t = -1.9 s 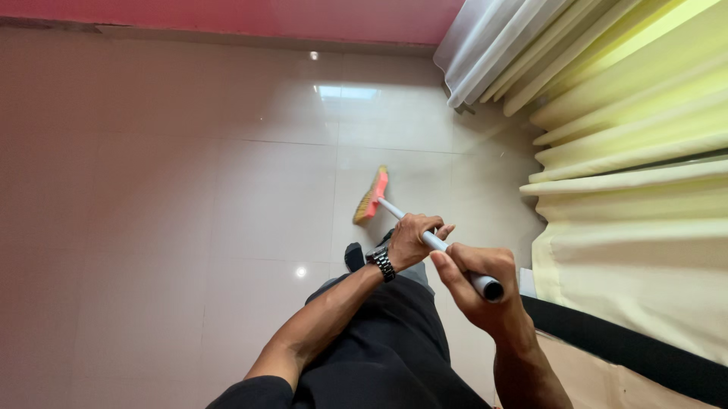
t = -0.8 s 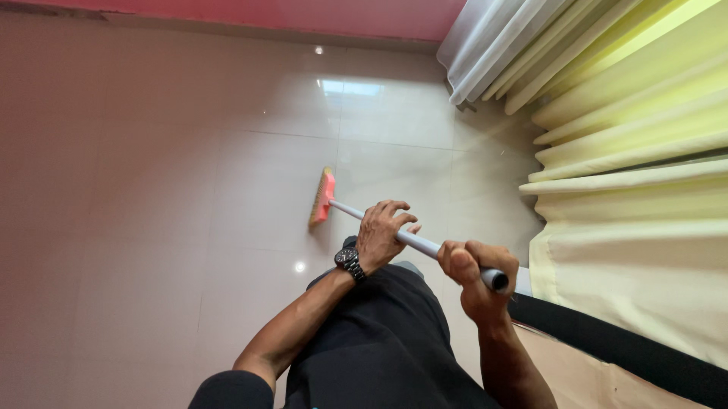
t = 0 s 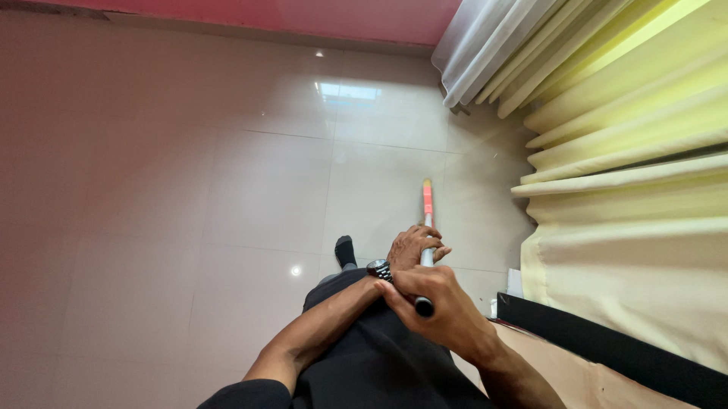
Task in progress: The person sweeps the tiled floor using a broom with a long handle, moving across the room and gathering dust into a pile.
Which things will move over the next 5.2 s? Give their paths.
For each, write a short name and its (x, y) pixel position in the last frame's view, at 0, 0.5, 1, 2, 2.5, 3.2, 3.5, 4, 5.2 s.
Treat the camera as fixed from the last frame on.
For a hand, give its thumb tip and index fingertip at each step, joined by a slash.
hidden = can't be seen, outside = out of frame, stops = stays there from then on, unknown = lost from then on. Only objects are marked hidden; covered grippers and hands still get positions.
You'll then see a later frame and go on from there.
long-handled broom with pink head: (429, 223) (424, 244) (362, 234) (425, 261) (366, 243) (477, 277) (406, 279) (351, 277) (324, 295)
left hand: (448, 253)/(440, 249) (464, 281)/(460, 260) (410, 236)/(407, 236) (465, 261)/(460, 259) (405, 246)/(399, 248) (477, 287)/(475, 282) (456, 292)/(452, 287) (402, 276)/(395, 276) (361, 291)/(370, 281)
right hand: (381, 287)/(406, 303) (447, 382)/(480, 368) (460, 276)/(460, 301) (594, 376)/(569, 380) (474, 284)/(477, 315) (429, 328)/(451, 345) (505, 400)/outside (453, 329)/(465, 364) (414, 349)/(418, 373)

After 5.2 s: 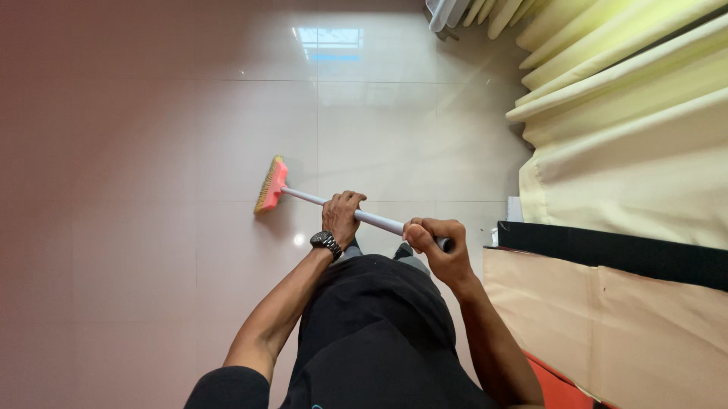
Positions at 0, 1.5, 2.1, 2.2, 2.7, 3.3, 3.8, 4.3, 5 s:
long-handled broom with pink head: (318, 201) (362, 225) (459, 247) (468, 251) (473, 293) (392, 254) (471, 262) (431, 272) (398, 265)
left hand: (357, 206)/(366, 196) (404, 223)/(403, 220) (484, 253)/(470, 254) (489, 257)/(474, 258) (520, 304)/(509, 295) (418, 242)/(409, 243) (492, 271)/(484, 262) (447, 334)/(434, 327) (333, 367)/(329, 378)
right hand: (410, 225)/(417, 251) (475, 284)/(476, 304) (487, 339)/(523, 354) (485, 340)/(523, 356) (630, 401)/(620, 395) (553, 312)/(551, 327) (494, 364)/(517, 370) (411, 287)/(427, 250) (369, 266)/(378, 269)

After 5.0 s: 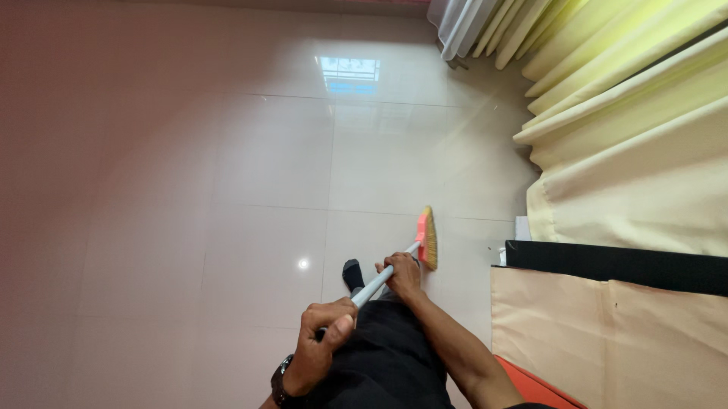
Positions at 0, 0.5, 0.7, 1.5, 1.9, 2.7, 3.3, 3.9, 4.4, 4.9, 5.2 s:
long-handled broom with pink head: (407, 251) (350, 249) (406, 275) (389, 294) (453, 318) (383, 332) (420, 328) (344, 350) (404, 348) (344, 375) (365, 388)
left hand: (342, 315)/(335, 336) outside (296, 381)/(297, 383) outside outside outside outside outside outside outside outside
right hand: (377, 264)/(387, 268) (337, 266)/(349, 269) (363, 281)/(381, 288) (367, 301)/(380, 303) (401, 308)/(415, 314) (366, 334)/(378, 333) (383, 328)/(395, 328) (329, 337)/(343, 338) (375, 339)/(386, 337) (337, 351)/(344, 355) (344, 372)/(361, 375)

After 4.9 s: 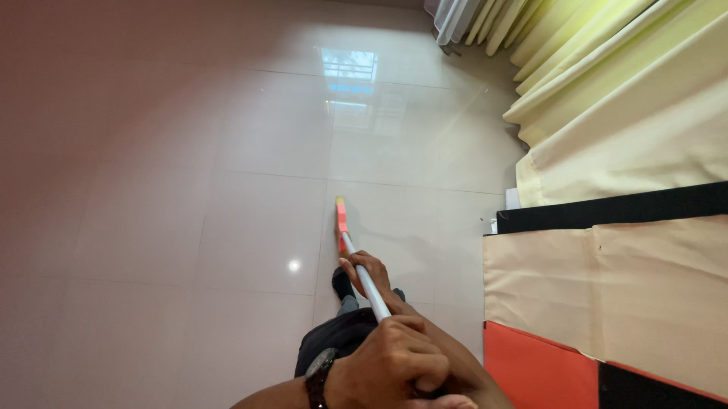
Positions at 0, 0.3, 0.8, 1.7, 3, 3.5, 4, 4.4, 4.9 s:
long-handled broom with pink head: (351, 249) (371, 257) (442, 283) (414, 287) (430, 303) (426, 297) (366, 296) (437, 315) (407, 304)
left hand: (461, 403)/(401, 385) (409, 407)/(397, 403) (397, 314)/(381, 343) outside outside (419, 367)/(402, 394) outside (372, 367)/(366, 396) (399, 394)/outside
right hand: (340, 262)/(346, 270) (347, 276)/(363, 283) (399, 298)/(413, 296) (376, 302)/(393, 306) (387, 311)/(402, 316) (388, 306)/(401, 311) (349, 310)/(359, 312) (394, 320)/(407, 324) (377, 311)/(386, 316)

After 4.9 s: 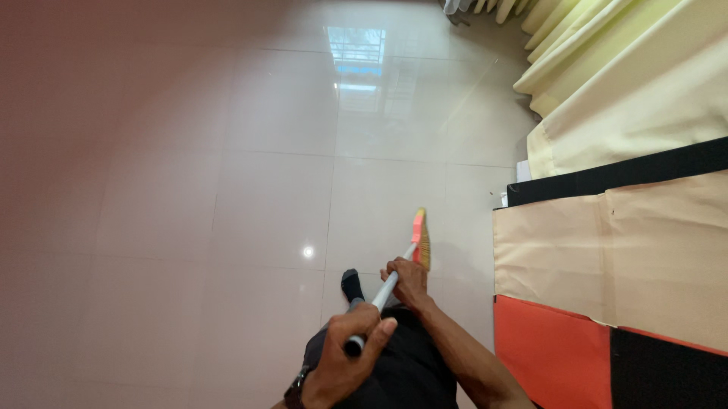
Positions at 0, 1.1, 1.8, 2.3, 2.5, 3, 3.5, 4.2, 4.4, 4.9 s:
long-handled broom with pink head: (407, 254) (405, 267) (373, 272) (416, 284) (378, 280) (393, 300) (425, 305) (431, 336) (457, 346) (392, 335)
left hand: (392, 322)/(373, 343) (349, 306)/(332, 332) outside/(342, 403) (377, 353)/(359, 380) (405, 382)/(375, 404) outside (391, 388)/outside outside outside outside
right hand: (381, 269)/(390, 274) (373, 278)/(386, 282) (347, 286)/(364, 291) (380, 299)/(394, 300) (351, 295)/(368, 296) (361, 309)/(378, 312) (387, 313)/(402, 317) (390, 334)/(406, 338) (412, 344)/(427, 348) (369, 336)/(384, 338)

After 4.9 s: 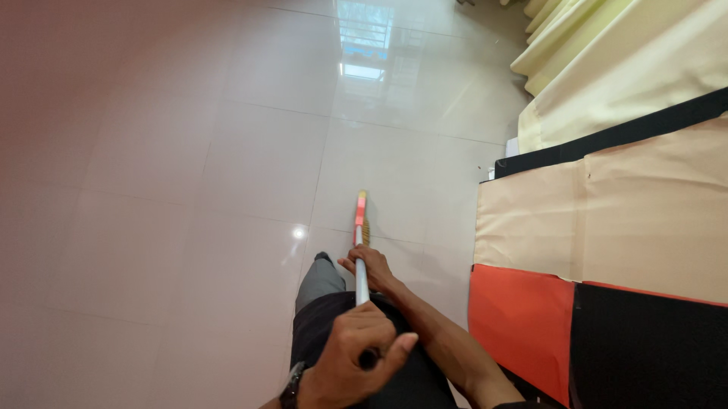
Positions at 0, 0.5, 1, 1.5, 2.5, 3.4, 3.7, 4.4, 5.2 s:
long-handled broom with pink head: (359, 241) (370, 249) (383, 253) (318, 233) (309, 250) (384, 303) (343, 289) (401, 333) (335, 327)
left hand: (413, 336)/(379, 355) (265, 331)/(261, 349) (323, 298)/(309, 324) (327, 353)/(290, 360) (289, 338)/(257, 357) (308, 334)/(298, 364) (325, 381)/(303, 402) outside outside
right hand: (341, 262)/(355, 267) (335, 266)/(353, 274) (351, 269)/(364, 276) (304, 258)/(318, 260) (293, 262)/(307, 270) (354, 313)/(363, 312) (317, 304)/(333, 306) (360, 334)/(377, 339) (326, 337)/(337, 332)

